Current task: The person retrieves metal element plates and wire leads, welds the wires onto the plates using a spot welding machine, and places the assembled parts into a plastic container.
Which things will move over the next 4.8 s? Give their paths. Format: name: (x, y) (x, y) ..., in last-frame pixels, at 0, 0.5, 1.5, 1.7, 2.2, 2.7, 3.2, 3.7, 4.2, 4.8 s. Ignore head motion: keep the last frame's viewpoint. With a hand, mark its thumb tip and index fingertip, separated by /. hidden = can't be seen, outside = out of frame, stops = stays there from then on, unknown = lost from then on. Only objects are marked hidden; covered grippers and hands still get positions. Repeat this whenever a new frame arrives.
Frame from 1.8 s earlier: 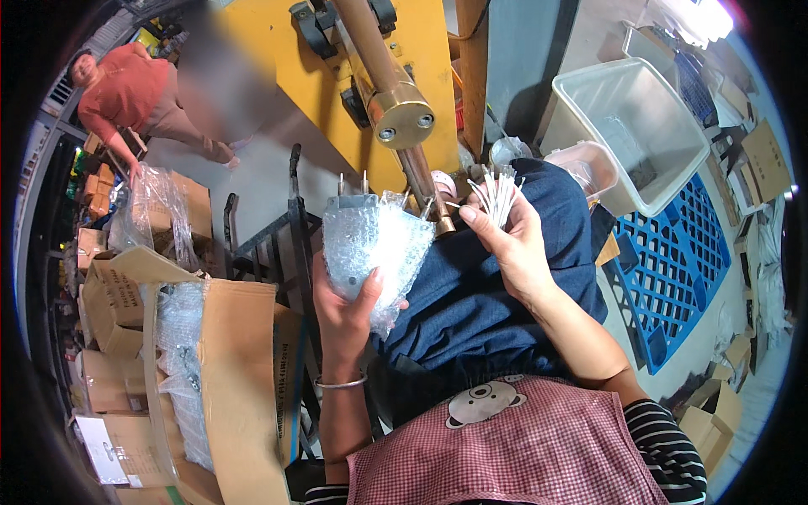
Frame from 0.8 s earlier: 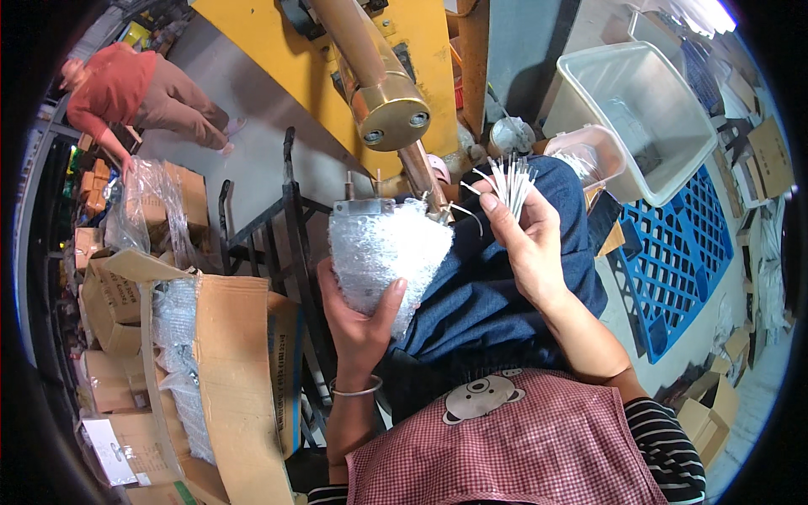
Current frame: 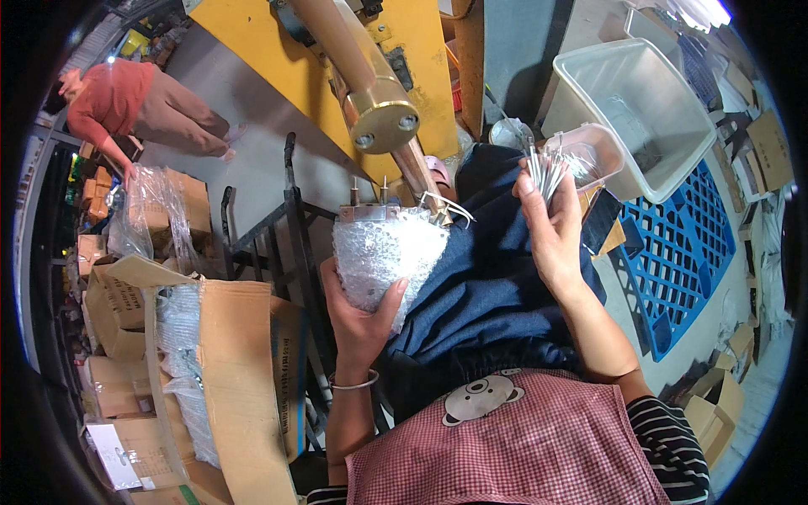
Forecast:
bubble-wrapped stack of metal element plates: (386, 258) (406, 268) (407, 266) (411, 265) (412, 267) (426, 266) (573, 199) (616, 128) (588, 151) hidden
bundle of white wire leads: (544, 175) (510, 186) (525, 172) (501, 180) (519, 168) (523, 295) (609, 207) (633, 130) (615, 130) (489, 195)
left hand: (401, 280)/(358, 253) (397, 283)/(376, 261) (388, 278)/(376, 260) (390, 272)/(383, 256) (395, 274)/(394, 259) (406, 280)/(385, 240) (320, 199)/(281, 147) outside outside outside
right hand: (523, 180)/(526, 165) (485, 199)/(483, 185) (504, 184)/(507, 174) (476, 195)/(476, 182) (503, 188)/(493, 181) (498, 306)/(486, 302) (589, 201)/(580, 196) (617, 120)/(621, 130) (599, 126)/(599, 132) (489, 207)/(498, 203)

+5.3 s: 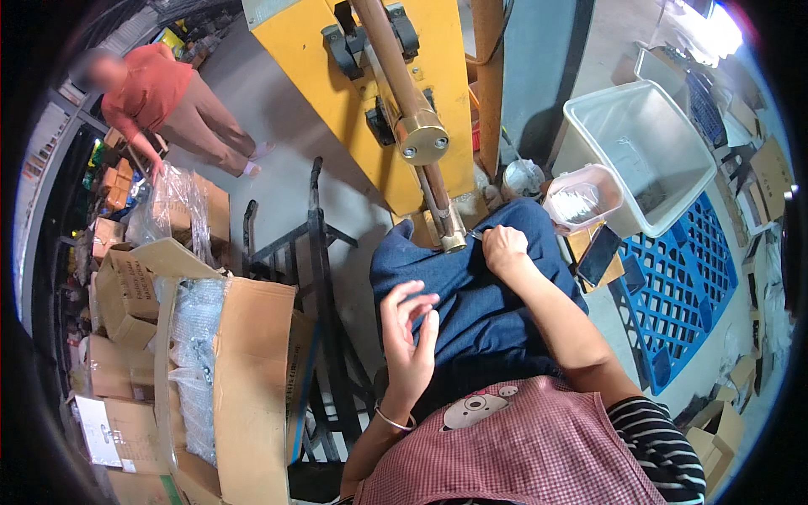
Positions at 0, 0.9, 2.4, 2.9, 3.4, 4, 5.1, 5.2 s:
bubble-wrapped stack of metal element plates: hidden hidden hidden (229, 316) (221, 322) (283, 356) (359, 316) (350, 301)
bundle of white wire leads: (477, 234) (498, 276) (486, 281) (494, 299) (482, 297) (461, 309) (486, 278) (497, 264)
left hand: (434, 311)/(414, 283) (448, 283)/(477, 276) (192, 338)/(196, 336) (218, 309)/(229, 312) (204, 321)/(212, 317) (280, 391)/(292, 339) (365, 355)/(358, 314) (360, 338)/(348, 301)
right hand: (493, 242)/(493, 245) (482, 282)/(482, 269) (466, 293)/(477, 288) (474, 311)/(484, 309) (464, 313)/(476, 309) (435, 328)/(448, 320) (482, 291)/(489, 271) (487, 272)/(495, 258)

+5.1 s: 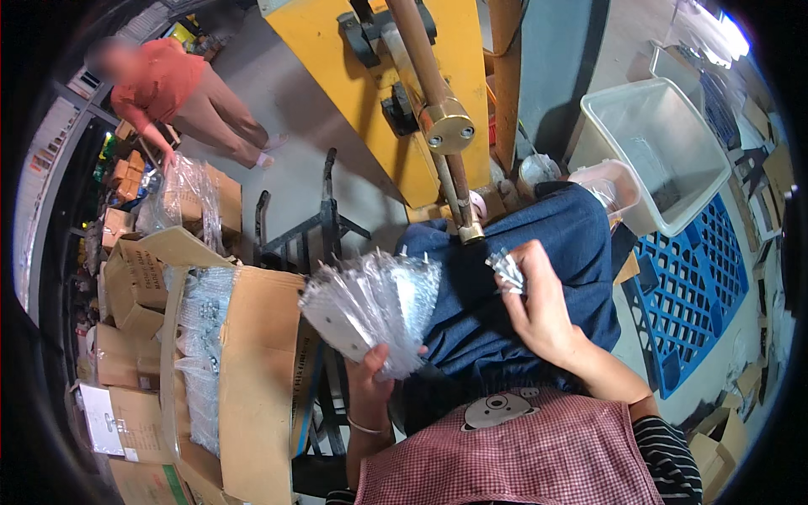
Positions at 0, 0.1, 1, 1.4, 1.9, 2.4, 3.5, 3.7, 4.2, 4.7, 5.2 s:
bubble-wrapped stack of metal element plates: (374, 307) (366, 291) (389, 233) (380, 236) (379, 237) (379, 231) (393, 242) (394, 245) (396, 245) (385, 247) (399, 238)
bundle of white wire leads: (508, 270) (518, 256) (513, 201) (558, 210) (507, 213) (529, 217) (535, 209) (536, 203) (512, 200) (573, 204) (538, 199)
left hand: (380, 347)/(373, 305) (375, 330)/(363, 291) (378, 258)/(378, 232) (384, 268)/(374, 230) (382, 266)/(372, 231) (381, 257)/(371, 223) (397, 277)/(381, 236) (398, 279)/(385, 238) (397, 273)/(387, 238) (397, 287)/(368, 245) (394, 270)/(366, 226)
right hand: (503, 283)/(510, 263) (509, 264)/(517, 249) (484, 211)/(492, 206) (538, 211)/(543, 202) (481, 225)/(491, 217) (494, 229)/(506, 228) (514, 216)/(523, 210) (510, 215)/(516, 204) (488, 208)/(496, 200) (554, 208)/(558, 198) (525, 203)/(532, 196)

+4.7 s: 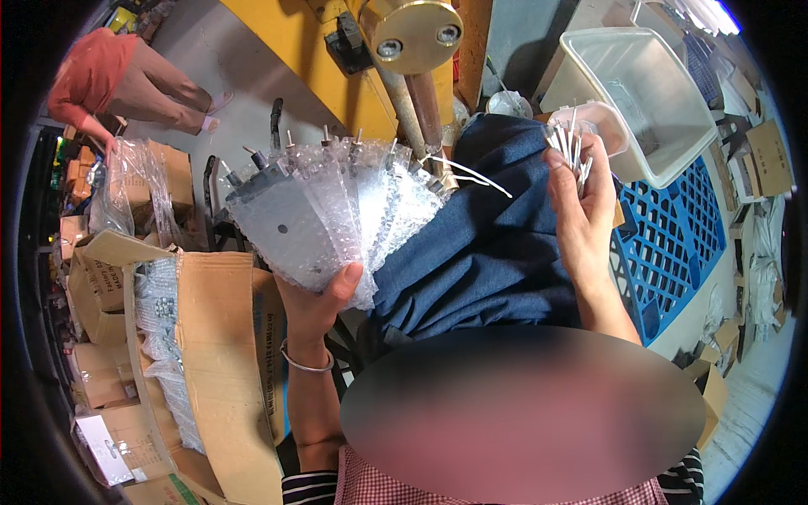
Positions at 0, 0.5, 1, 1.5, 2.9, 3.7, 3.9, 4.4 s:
bubble-wrapped stack of metal element plates: (335, 215) (350, 201) (354, 199) (353, 196) (362, 209) (363, 221) (366, 215) (369, 209)
bundle of white wire leads: (571, 154) (529, 147) (511, 150) (501, 149) (500, 155) (545, 151) (535, 153) (504, 149)
left hand: (354, 265)/(314, 213) (348, 245)/(309, 190) (351, 243)/(315, 185) (348, 241)/(319, 182) (367, 258)/(341, 206) (369, 267)/(340, 213) (361, 261)/(339, 207) (357, 252)/(347, 197)
right hand: (548, 157)/(551, 145) (512, 152)/(521, 142) (486, 162)/(493, 145) (456, 167)/(478, 142) (463, 165)/(476, 154) (529, 152)/(537, 140) (515, 158)/(519, 146) (478, 160)/(482, 149)

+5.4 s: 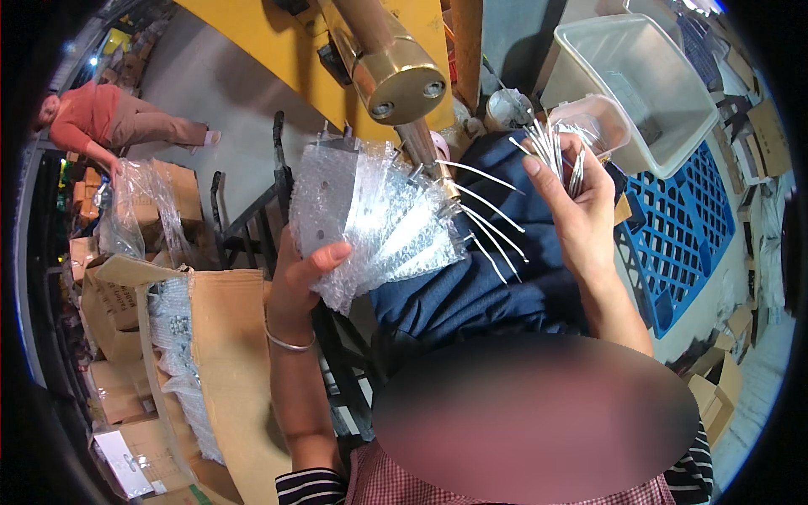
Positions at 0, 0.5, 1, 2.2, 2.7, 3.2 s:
bubble-wrapped stack of metal element plates: (369, 221) (374, 223) (385, 230) (407, 244) (401, 243) (417, 245)
bundle of white wire leads: (553, 155) (522, 162) (489, 153) (490, 156) (538, 135) (511, 156)
left hand: (345, 251)/(344, 204) (361, 260)/(350, 207) (371, 272)/(361, 219) (388, 289)/(381, 198) (391, 293)/(372, 206) (408, 293)/(392, 212)
right hand: (530, 162)/(534, 152) (495, 170)/(496, 157) (462, 168)/(469, 155) (459, 170)/(462, 159) (533, 155)/(539, 141) (480, 171)/(493, 166)

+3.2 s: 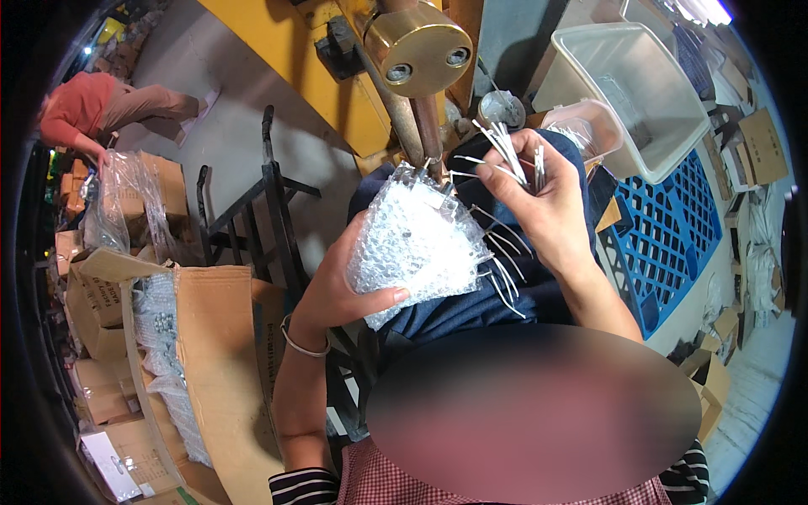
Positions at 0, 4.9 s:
bubble-wrapped stack of metal element plates: (414, 242) (597, 96)
bundle of white wire leads: (514, 155) (616, 87)
right hand: (483, 169)/(495, 164) (613, 84)/(611, 98)

